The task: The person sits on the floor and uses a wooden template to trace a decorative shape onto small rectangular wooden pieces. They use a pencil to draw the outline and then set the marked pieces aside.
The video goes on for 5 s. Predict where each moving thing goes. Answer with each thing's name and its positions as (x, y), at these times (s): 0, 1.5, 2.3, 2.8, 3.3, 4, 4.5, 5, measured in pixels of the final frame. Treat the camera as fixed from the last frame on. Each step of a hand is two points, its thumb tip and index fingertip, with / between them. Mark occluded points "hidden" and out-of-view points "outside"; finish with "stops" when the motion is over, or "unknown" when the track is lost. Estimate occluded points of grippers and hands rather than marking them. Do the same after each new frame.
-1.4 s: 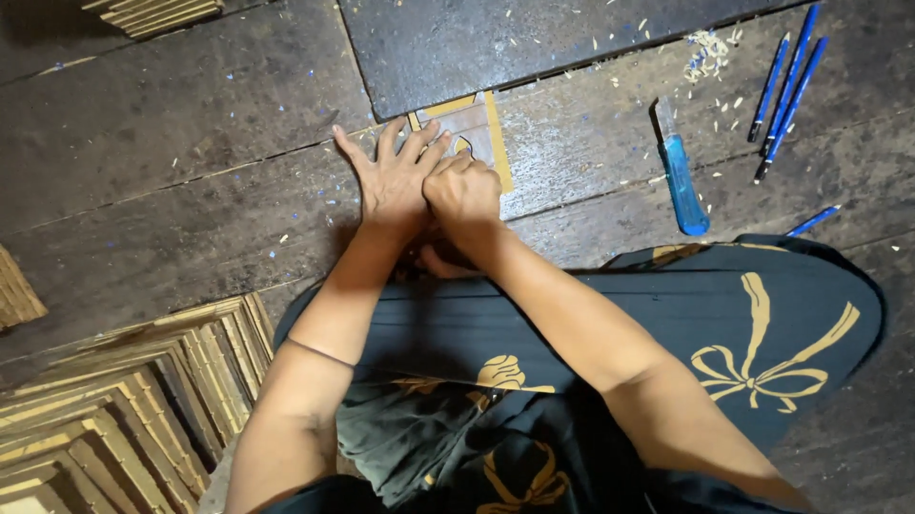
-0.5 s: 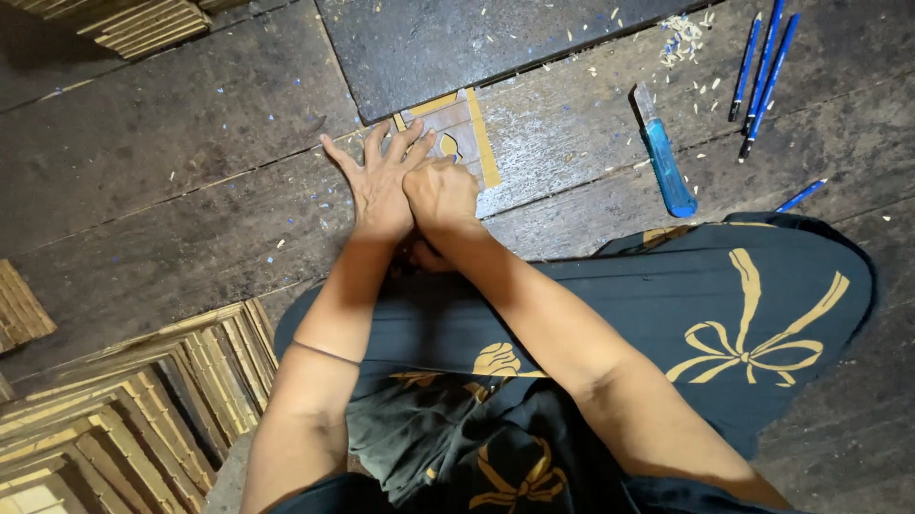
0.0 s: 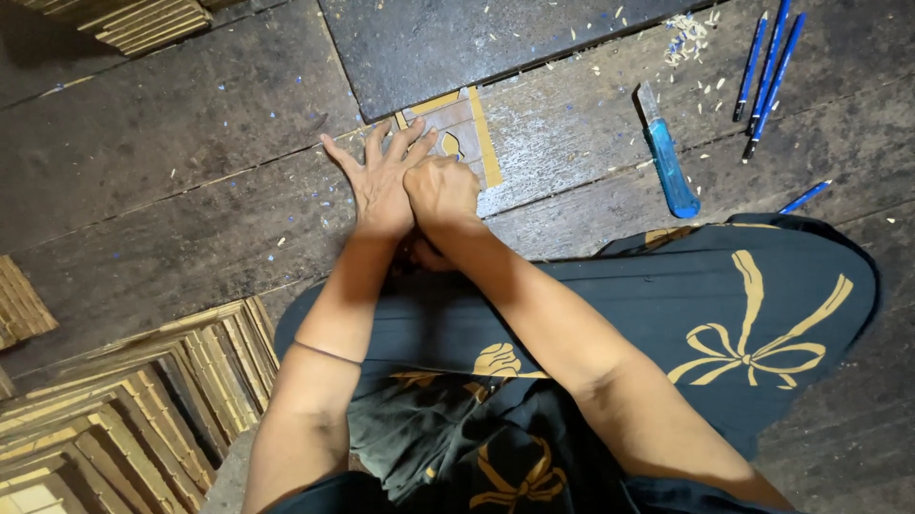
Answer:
short blue pencil: hidden hidden (473, 172) (458, 197) (446, 214) (471, 191) stops
left hand: (423, 166)/(433, 136) (443, 174)/(423, 146) stops
right hand: (446, 162)/(434, 170) (463, 139)/(459, 137) (480, 178)/(473, 172) (464, 206)/(459, 192) (453, 221)/(443, 210) (476, 198)/(477, 195) (483, 209)/(482, 196) (481, 211)/(485, 204)

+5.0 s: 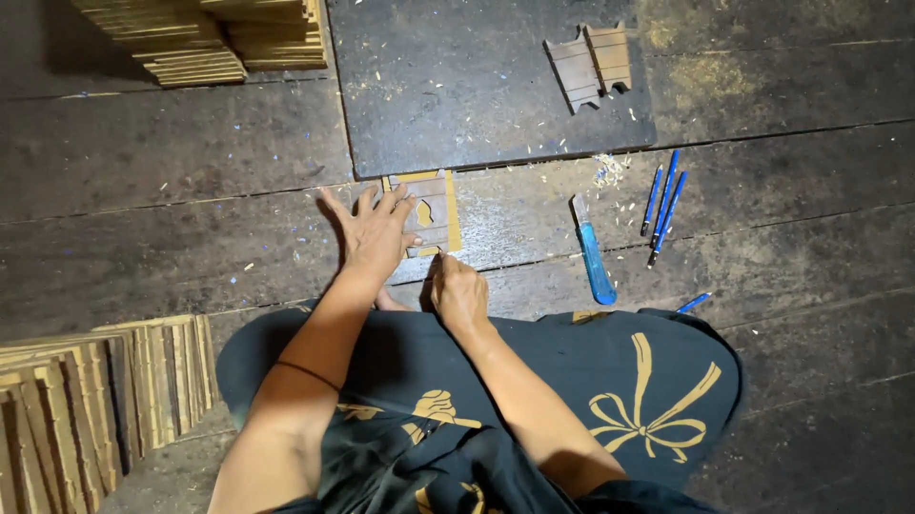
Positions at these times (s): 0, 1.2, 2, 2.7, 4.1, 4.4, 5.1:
short blue pencil: (439, 254) (443, 256) (445, 263) (446, 265) (445, 263) (447, 264) (454, 196)
right hand: (439, 274)/(444, 268) (445, 277)/(445, 264) (443, 278)/(445, 272) (448, 281)/(449, 268) (451, 278)/(451, 270) (451, 279)/(450, 268) (462, 196)/(456, 193)

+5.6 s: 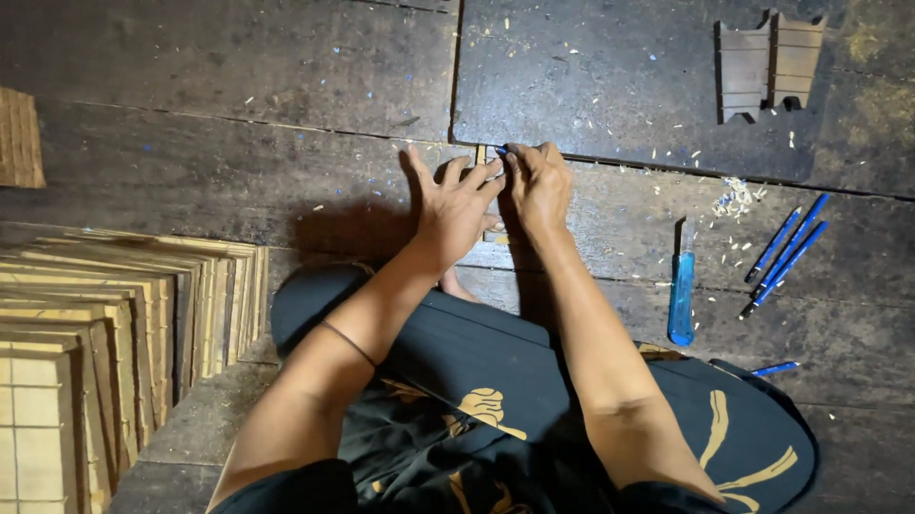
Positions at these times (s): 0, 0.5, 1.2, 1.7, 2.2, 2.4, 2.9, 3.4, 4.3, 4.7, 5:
brown wooden template with central cutout: (505, 197) (508, 198) (510, 196) (515, 196) (566, 208) (623, 233) (622, 239) (626, 232) (620, 228) (628, 230) (630, 231)
short blue pencil: (505, 151) (503, 145) (540, 171) (567, 190) (605, 206) (660, 245) (660, 248) (663, 244) (657, 238) (666, 244) (668, 244)
small yellow wooden piece: (503, 200) (510, 200) (509, 196) (515, 198) (509, 200) (516, 200) (524, 215) outside (114, 381) (90, 424) (152, 430)
left hand: (493, 220)/(502, 179) (498, 221)/(494, 193) (496, 221)/(503, 182) (494, 219)/(503, 177) (472, 198)/(474, 165) (517, 220)/(489, 168) (559, 253)/(506, 175) outside/(292, 503) (180, 394)/(108, 357) (192, 425)/(150, 416) (332, 341)/(324, 325)
right hand: (511, 155)/(508, 151) (516, 152)/(514, 158) (545, 153)/(545, 156) (571, 211)/(565, 192) (532, 235)/(593, 203) (591, 256)/(655, 240) (591, 243)/(656, 248) (597, 230)/(665, 240) (591, 230)/(659, 233) (595, 230)/(667, 237) (593, 237)/(662, 242)

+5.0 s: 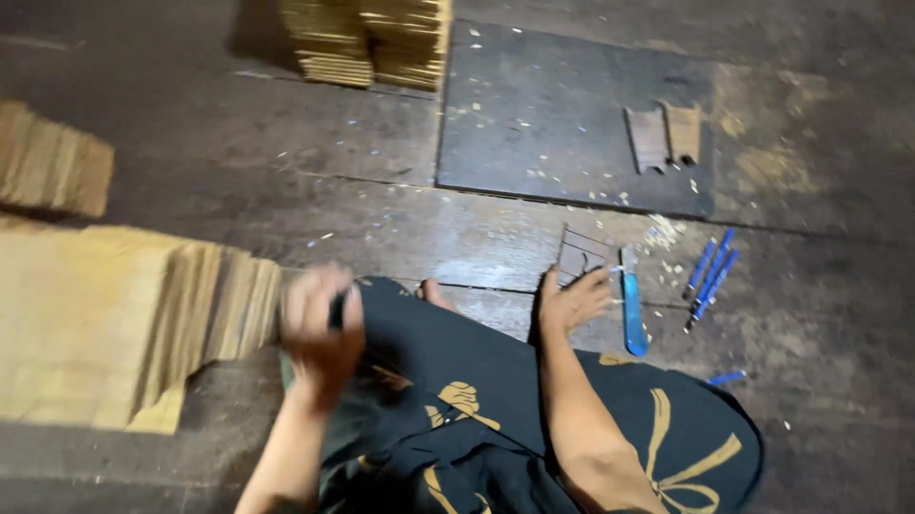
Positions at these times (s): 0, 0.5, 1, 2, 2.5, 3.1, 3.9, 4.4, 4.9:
brown wooden template with central cutout: (583, 261) (587, 262) (588, 262) (585, 259) (586, 258) (516, 247) (483, 231) stops
short blue pencil: (615, 270) (616, 273) (616, 273) (616, 271) (619, 267) (547, 250) (516, 247) (509, 248) (516, 214)
small tan wooden piece: hidden hidden hidden (489, 249) (486, 232) stops
left hand: (346, 294)/(342, 280) (383, 25)/outside unknown
right hand: (555, 269)/(610, 269) (560, 271)/(616, 269) (561, 272)/(616, 271) (555, 272)/(611, 268) (557, 273)/(613, 264) (497, 273)/(537, 252) (489, 266)/(517, 241) (498, 256)/(512, 242) (518, 222)/(520, 215)

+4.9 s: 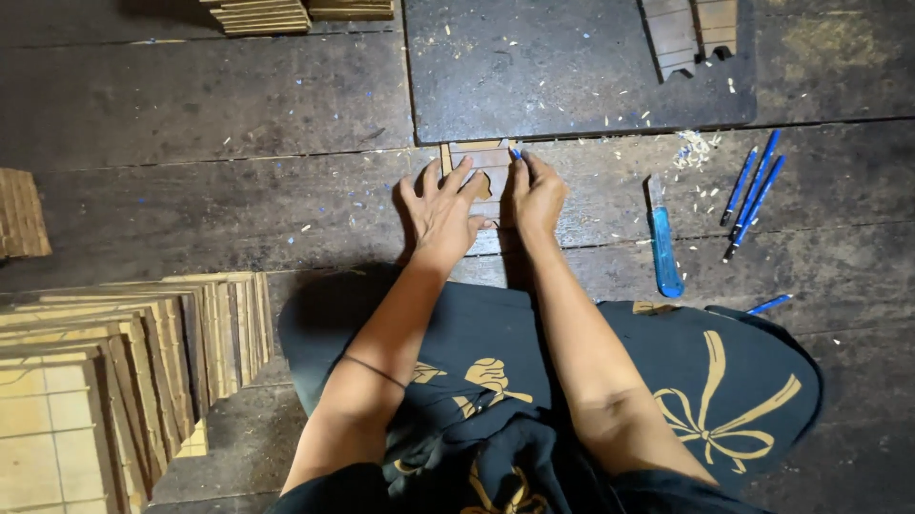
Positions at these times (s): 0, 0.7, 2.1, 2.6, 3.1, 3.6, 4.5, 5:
short blue pencil: (516, 154) (511, 251) hidden hidden hidden (520, 261) (547, 261) (546, 258)
left hand: (482, 222)/(478, 178) (482, 218)/(480, 174) (467, 154)/(465, 155) (454, 145)/(499, 44) (463, 154)/(504, 42) (455, 156)/(475, 131) (487, 214)/(482, 172) (490, 216)/(483, 173)
right hand: (520, 163)/(521, 154) (522, 253)/(519, 252) (453, 258)/(472, 208) (444, 200)/(444, 188) (443, 236)/(450, 225) (526, 273)/(526, 251) (549, 273)/(546, 257) (549, 272)/(547, 257)

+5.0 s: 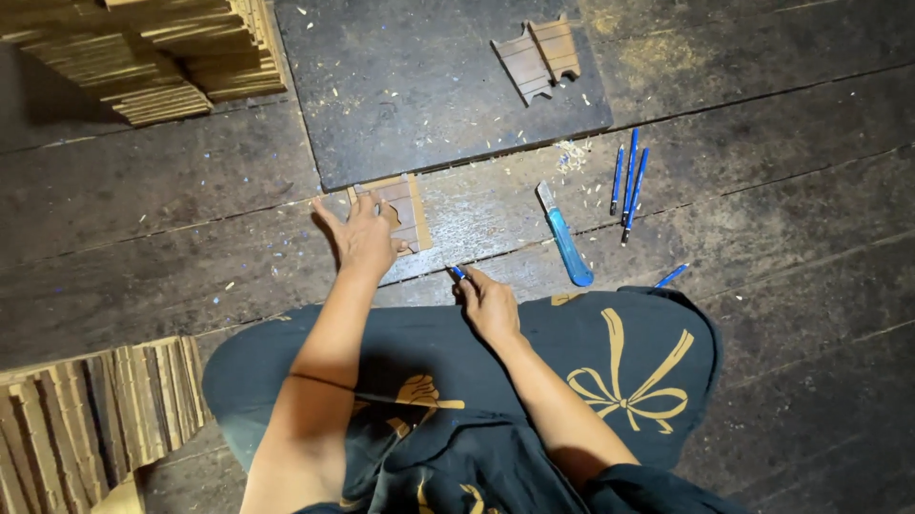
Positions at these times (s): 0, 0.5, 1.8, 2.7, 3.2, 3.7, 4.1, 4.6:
short blue pencil: (459, 273) (458, 274) (457, 275) (454, 276) (459, 273) (394, 189) (368, 183) (370, 183)
right hand: (464, 284)/(460, 272) (463, 285)/(459, 272) (462, 285)/(459, 273) (460, 287)/(456, 275) (459, 278)/(456, 268) (405, 192)/(400, 186) (375, 188)/(374, 186) (384, 184)/(388, 188)

